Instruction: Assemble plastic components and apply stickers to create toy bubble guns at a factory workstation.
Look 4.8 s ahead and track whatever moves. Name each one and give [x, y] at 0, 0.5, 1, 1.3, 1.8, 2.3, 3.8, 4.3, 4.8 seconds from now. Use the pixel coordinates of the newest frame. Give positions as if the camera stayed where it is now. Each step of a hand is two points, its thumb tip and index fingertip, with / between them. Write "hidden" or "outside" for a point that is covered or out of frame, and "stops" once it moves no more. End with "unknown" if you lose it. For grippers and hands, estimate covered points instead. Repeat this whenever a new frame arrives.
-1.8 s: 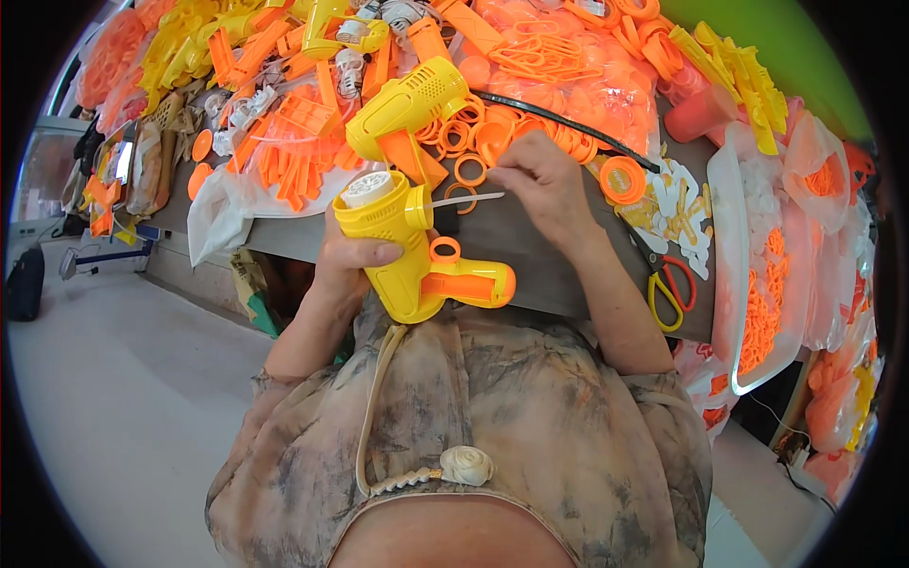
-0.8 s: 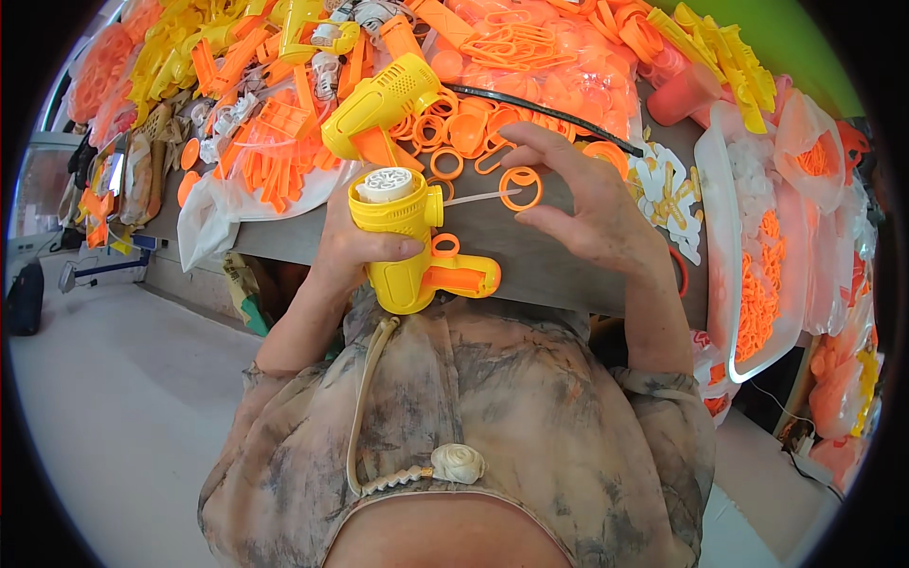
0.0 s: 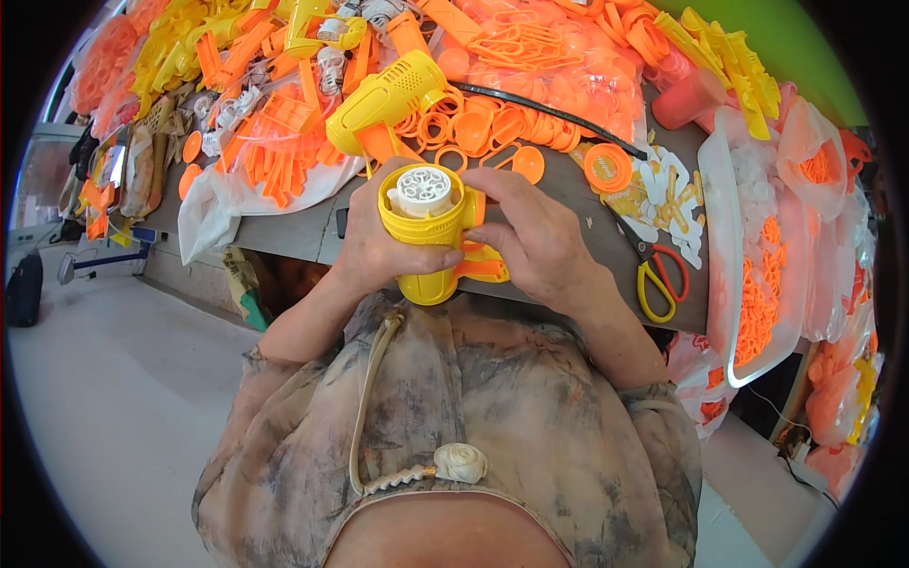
yellow toy bubble gun: [428, 239] [430, 275] [440, 244] [460, 246] [474, 251] [499, 258] [482, 264] [476, 272] [478, 293]
small orange ring: [476, 209] [481, 275] [484, 214] [504, 221] [522, 228] [550, 243] [536, 259] [533, 261] [528, 282]
large orange nozzle ring: [606, 168] [606, 168] [606, 168] [607, 160] [618, 151] [578, 163] [497, 215] [496, 218] [490, 247]
left hand: [457, 256]/[437, 179] [446, 325]/[445, 234] [453, 257]/[450, 186] [477, 262]/[474, 193] [487, 268]/[499, 204] [514, 275]/[525, 170] [516, 286]/[526, 229] [503, 278]/[532, 222] [500, 299]/[520, 220]
right hand: [477, 232]/[470, 176] [478, 305]/[489, 274] [607, 179]/[614, 172] [598, 177]/[605, 167] [649, 157]/[633, 157] [568, 137]/[545, 123] [515, 232]/[491, 176] [519, 234]/[482, 185] [509, 262]/[475, 217]

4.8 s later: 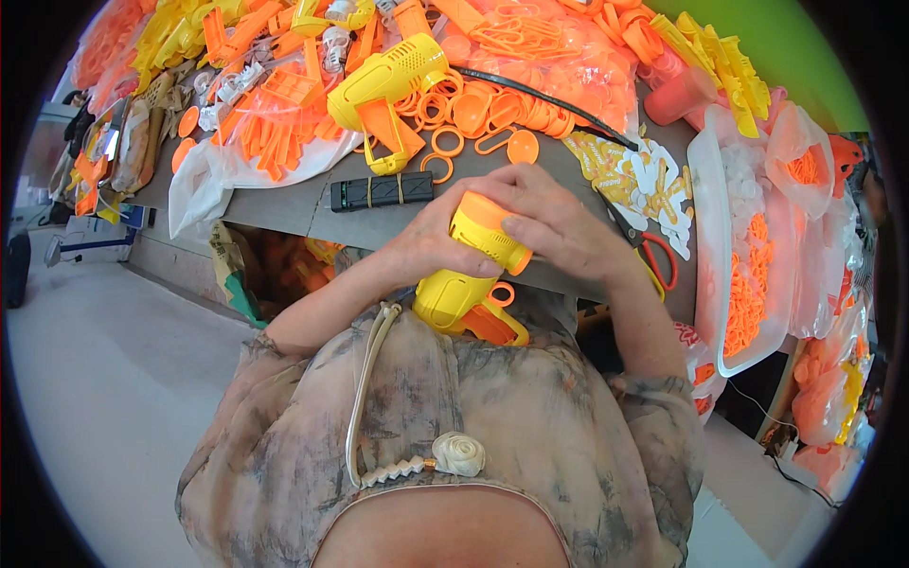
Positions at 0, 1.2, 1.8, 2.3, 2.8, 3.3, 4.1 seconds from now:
yellow toy bubble gun: [472, 270] [491, 247] [505, 127] [517, 134] [532, 128] [560, 209] [531, 189]
small orange ring: [521, 261] hidden [557, 190] [568, 209] [572, 188] [583, 264] [550, 243]
large orange nozzle ring: [490, 213] [525, 189] [606, 138] [629, 160] [638, 151] [642, 232] [606, 215]
left hand: [493, 276]/[513, 202] [525, 256]/[535, 123] [447, 119]/[445, 72] [468, 118]/[461, 67] [510, 144]/[476, 51] [503, 262]/[503, 206] [476, 244]/[475, 185]
right hand: [504, 238]/[471, 195] [515, 208]/[511, 153] [603, 128]/[592, 97] [642, 151]/[606, 109] [648, 152]/[616, 115] [649, 240]/[629, 202] [625, 220]/[599, 192]

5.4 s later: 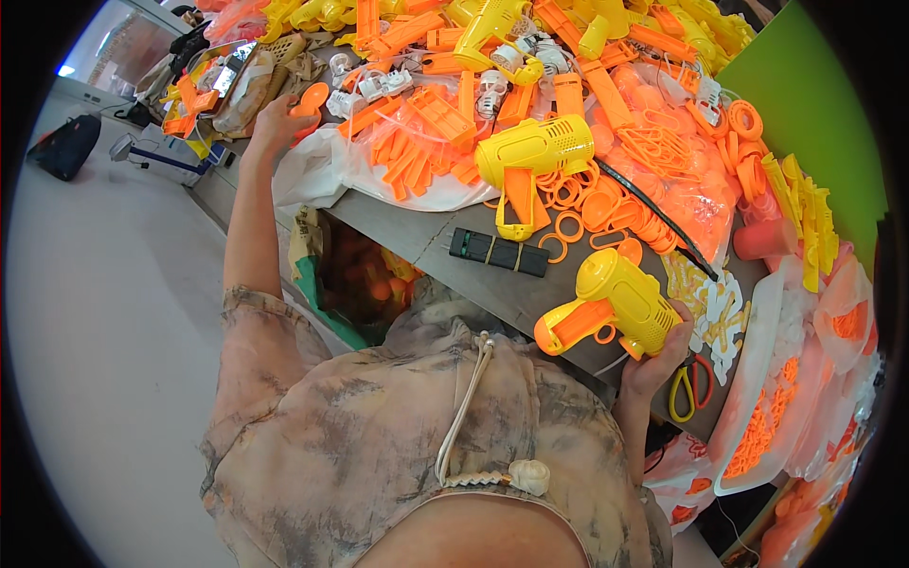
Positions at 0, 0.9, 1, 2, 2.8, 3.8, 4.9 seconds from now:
yellow toy bubble gun: [621, 302] [608, 294] [606, 295] [553, 391] [587, 326] [599, 295] [579, 311]
small orange ring: [631, 349] [614, 351] [613, 351] hidden [598, 365] [611, 338] [603, 348]
large orange nozzle ring: hidden [676, 335] [675, 336] hidden [642, 338] [660, 316] [638, 311]
orange dome end cap: [313, 98] [571, 257] [569, 257] [498, 364] hidden [554, 268] hidden
left hand: [313, 120]/[294, 100] [573, 298]/[598, 226] [572, 299]/[596, 226] [591, 307]/[615, 316] [556, 347]/[617, 291] [425, 167]/[402, 161] [569, 304]/[582, 267]
right hand: [686, 326]/[670, 301] [674, 330]/[674, 297] [671, 332]/[673, 298] [592, 448]/[607, 418] [630, 333]/[639, 306] [649, 310]/[657, 287] [611, 311]/[630, 274]

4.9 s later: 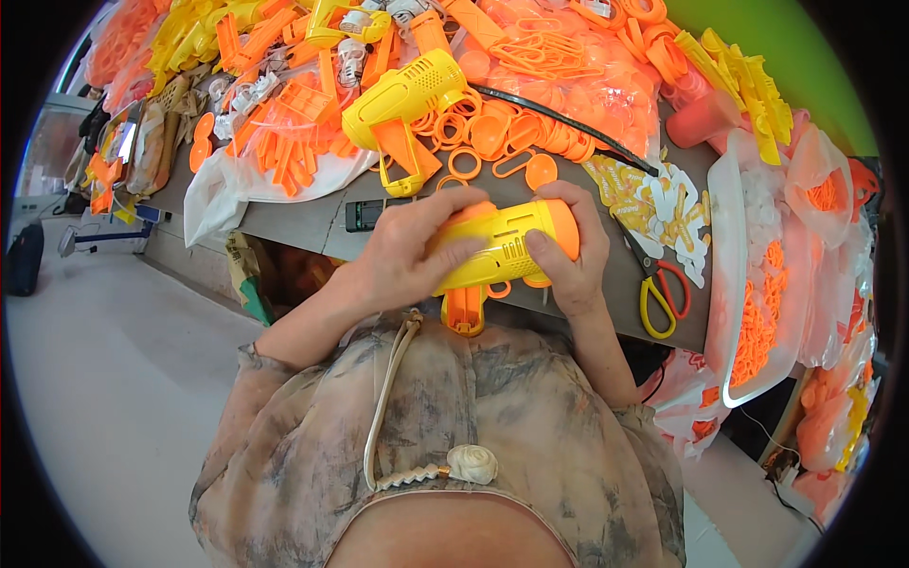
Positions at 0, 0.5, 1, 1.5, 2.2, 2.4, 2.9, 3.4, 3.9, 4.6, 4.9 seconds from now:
yellow toy bubble gun: [497, 248] [509, 253] [541, 226] [518, 264] [536, 234] [537, 232] [543, 227] [541, 226] [552, 233] [546, 229] [540, 230]
small orange ring: [537, 281] [539, 286] [575, 266] hidden hidden hidden [572, 264] stops
large orange nozzle ring: [565, 230] [565, 238] [623, 220] hidden hidden hidden [610, 239] [609, 236] [614, 241] [611, 236] hidden
orange top rail piece: [473, 213] [508, 192] [542, 173] [529, 228] [567, 204] [562, 203] [545, 189] [542, 189] [551, 197] [545, 194] hidden
left hand: [476, 243]/[480, 201] [498, 286]/[507, 209] [511, 255]/[522, 176] [502, 283]/[519, 224] [514, 261]/[513, 183] [509, 258]/[510, 190] [505, 244]/[507, 178] [385, 137]/[364, 95] [511, 256]/[528, 205] [511, 253]/[513, 195] [511, 252]/[510, 196]
right hand: [528, 238]/[541, 192] [536, 235]/[548, 206] [596, 211]/[602, 183] [542, 302]/[545, 216] [561, 280]/[569, 199] [561, 277]/[569, 197] [594, 205]/[600, 152] [612, 198]/[612, 166] [612, 204]/[613, 175] [530, 137]/[529, 127] [552, 191]/[550, 173]

